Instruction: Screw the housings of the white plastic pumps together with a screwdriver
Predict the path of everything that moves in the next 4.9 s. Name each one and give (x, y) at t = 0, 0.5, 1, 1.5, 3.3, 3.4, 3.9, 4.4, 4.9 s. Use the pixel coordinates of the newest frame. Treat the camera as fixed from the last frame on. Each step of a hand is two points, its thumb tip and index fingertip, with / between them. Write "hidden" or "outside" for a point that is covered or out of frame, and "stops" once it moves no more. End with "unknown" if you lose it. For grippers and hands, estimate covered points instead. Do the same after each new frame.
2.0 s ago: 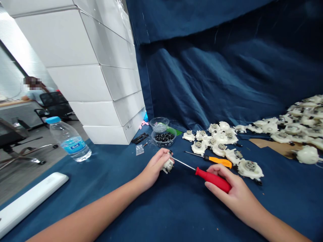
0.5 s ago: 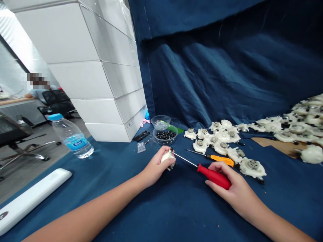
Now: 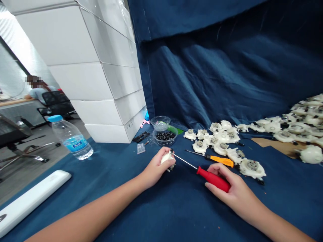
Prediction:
red-handled screwdriver: (208, 176) (208, 177) (208, 176) (207, 177) (178, 152) (180, 153) (212, 171) stops
white plastic pump: (168, 161) (168, 160) (166, 158) (164, 155) (173, 189) (179, 194) (171, 155) (166, 152) (166, 154)
left hand: (176, 159)/(174, 155) (176, 159)/(174, 155) (166, 146)/(169, 149) (163, 147)/(168, 147) (166, 168)/(209, 176) (185, 199)/(207, 180) (174, 166)/(175, 146) (162, 150)/(171, 148) (164, 146)/(178, 151)
right hand: (209, 182)/(209, 176) (209, 182)/(209, 176) (210, 180)/(209, 175) (208, 182)/(208, 176) (211, 178)/(212, 171) (212, 179)/(212, 170) (211, 174)/(212, 168) (212, 176)/(211, 171) (213, 180)/(210, 171)

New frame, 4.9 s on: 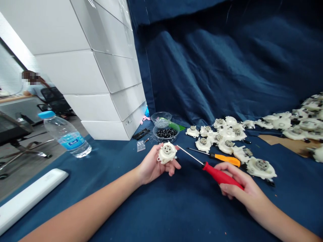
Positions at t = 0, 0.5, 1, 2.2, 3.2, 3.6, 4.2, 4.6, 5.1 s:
red-handled screwdriver: (216, 174) (215, 175) (213, 174) (209, 173) (205, 177) stops
white plastic pump: (167, 153) (167, 155) (168, 152) (169, 160) (255, 155) hidden hidden hidden hidden
white plastic pump: (249, 124) (249, 124) (249, 124) (249, 124) (249, 124) (249, 124) (248, 122) (254, 115) (206, 144)
left hand: (164, 144)/(180, 149) (168, 148)/(178, 153) (169, 148)/(177, 148) (168, 150)/(180, 158) (195, 186)/(193, 185) (193, 174)/(192, 179) (188, 163)/(190, 172) (185, 160)/(190, 169) (183, 159)/(194, 161)
right hand: (218, 181)/(215, 171) (216, 182)/(214, 173) (214, 181)/(212, 169) (213, 180)/(208, 168) (244, 159)/(256, 139) (270, 125)/(268, 124) (247, 122)/(250, 118) (251, 115)/(255, 111) (212, 140)/(209, 137)

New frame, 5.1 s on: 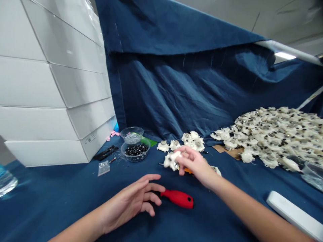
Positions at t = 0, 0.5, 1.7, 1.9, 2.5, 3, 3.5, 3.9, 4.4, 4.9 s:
red-handled screwdriver: (173, 196) (177, 200) (180, 178) (179, 181) (178, 183) (178, 184) (178, 183) (183, 178) (183, 181) (184, 178)
white plastic pump: (173, 161) (155, 191) (149, 204) stops
clear bowl of black parts: (136, 149) (136, 149) (135, 157) (136, 155) (131, 155) (132, 156) (133, 155) (136, 151) stops
left hand: (150, 180)/(161, 180) (158, 202)/(158, 183) (135, 178)/(138, 173) (136, 178)/(140, 169) (136, 180)/(140, 169) (135, 176)/(138, 159) (135, 174)/(137, 155) (140, 175)/(144, 172) (138, 187)/(146, 180) (143, 173)/(145, 168)
right hand: (177, 157)/(175, 154) (177, 203)/(170, 180) (183, 182)/(184, 181) (182, 184)/(183, 183) (181, 186)/(182, 185) (180, 186)/(181, 184) (182, 181)/(182, 183) (187, 177)/(187, 179) (185, 179)/(186, 182) (189, 173)/(191, 186)

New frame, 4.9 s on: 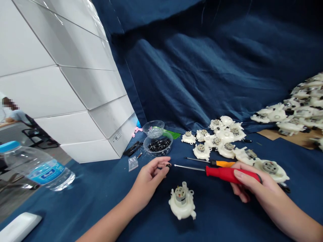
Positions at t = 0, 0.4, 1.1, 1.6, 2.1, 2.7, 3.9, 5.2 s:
small black part with screw: (169, 165) (168, 165) (168, 168) (168, 168) (171, 169) (172, 170) stops
left hand: (169, 168)/(171, 162) (172, 169)/(171, 163) (172, 171)/(172, 165) (171, 169)/(171, 166) (173, 173)/(173, 170) (175, 174)/(176, 173) stops
right hand: (231, 169)/(235, 186) (234, 169)/(233, 184) (235, 166)/(234, 184) (235, 166)/(236, 187) (234, 166)/(232, 184) (232, 167)/(234, 182) (234, 165)/(230, 172) (236, 164)/(229, 165)

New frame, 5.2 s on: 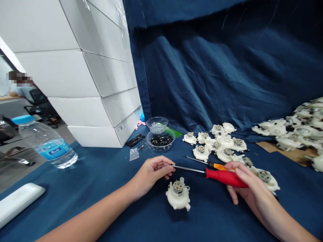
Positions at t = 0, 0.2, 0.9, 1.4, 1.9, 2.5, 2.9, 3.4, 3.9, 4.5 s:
right hand: (233, 167)/(226, 168) (231, 168)/(224, 172) (228, 173)/(227, 162) (229, 172)/(228, 159) (231, 168)/(226, 165) (233, 166)/(225, 166) (233, 172)/(228, 162) (232, 167)/(222, 173) (230, 171)/(227, 157) (227, 171)/(222, 163)

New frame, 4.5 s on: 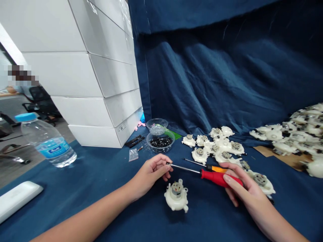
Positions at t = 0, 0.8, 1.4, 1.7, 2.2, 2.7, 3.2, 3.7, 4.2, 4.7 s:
red-handled screwdriver: (214, 177) (214, 179) (214, 183) (213, 186) (214, 184) (215, 183) (220, 185) (216, 178) stops
small black part with screw: (169, 164) (170, 166) (171, 166) (170, 166) (169, 164) (169, 165) (171, 167) (170, 165) (171, 168) (171, 170)
left hand: (172, 166)/(172, 165) (172, 166)/(173, 167) (172, 166)/(172, 167) (172, 165)/(172, 166) (172, 166)/(173, 165) (172, 166)/(174, 164) (174, 168)/(176, 167) (173, 167)/(175, 166) (174, 171)/(176, 169) (173, 166)/(175, 172)
right hand: (225, 173)/(220, 166) (226, 172)/(218, 172) (225, 174)/(216, 176) (219, 182)/(216, 181) (216, 186)/(212, 180) (217, 187)/(214, 176) (230, 172)/(222, 181) (232, 172)/(223, 169) (231, 175)/(225, 170) (226, 180)/(223, 174)

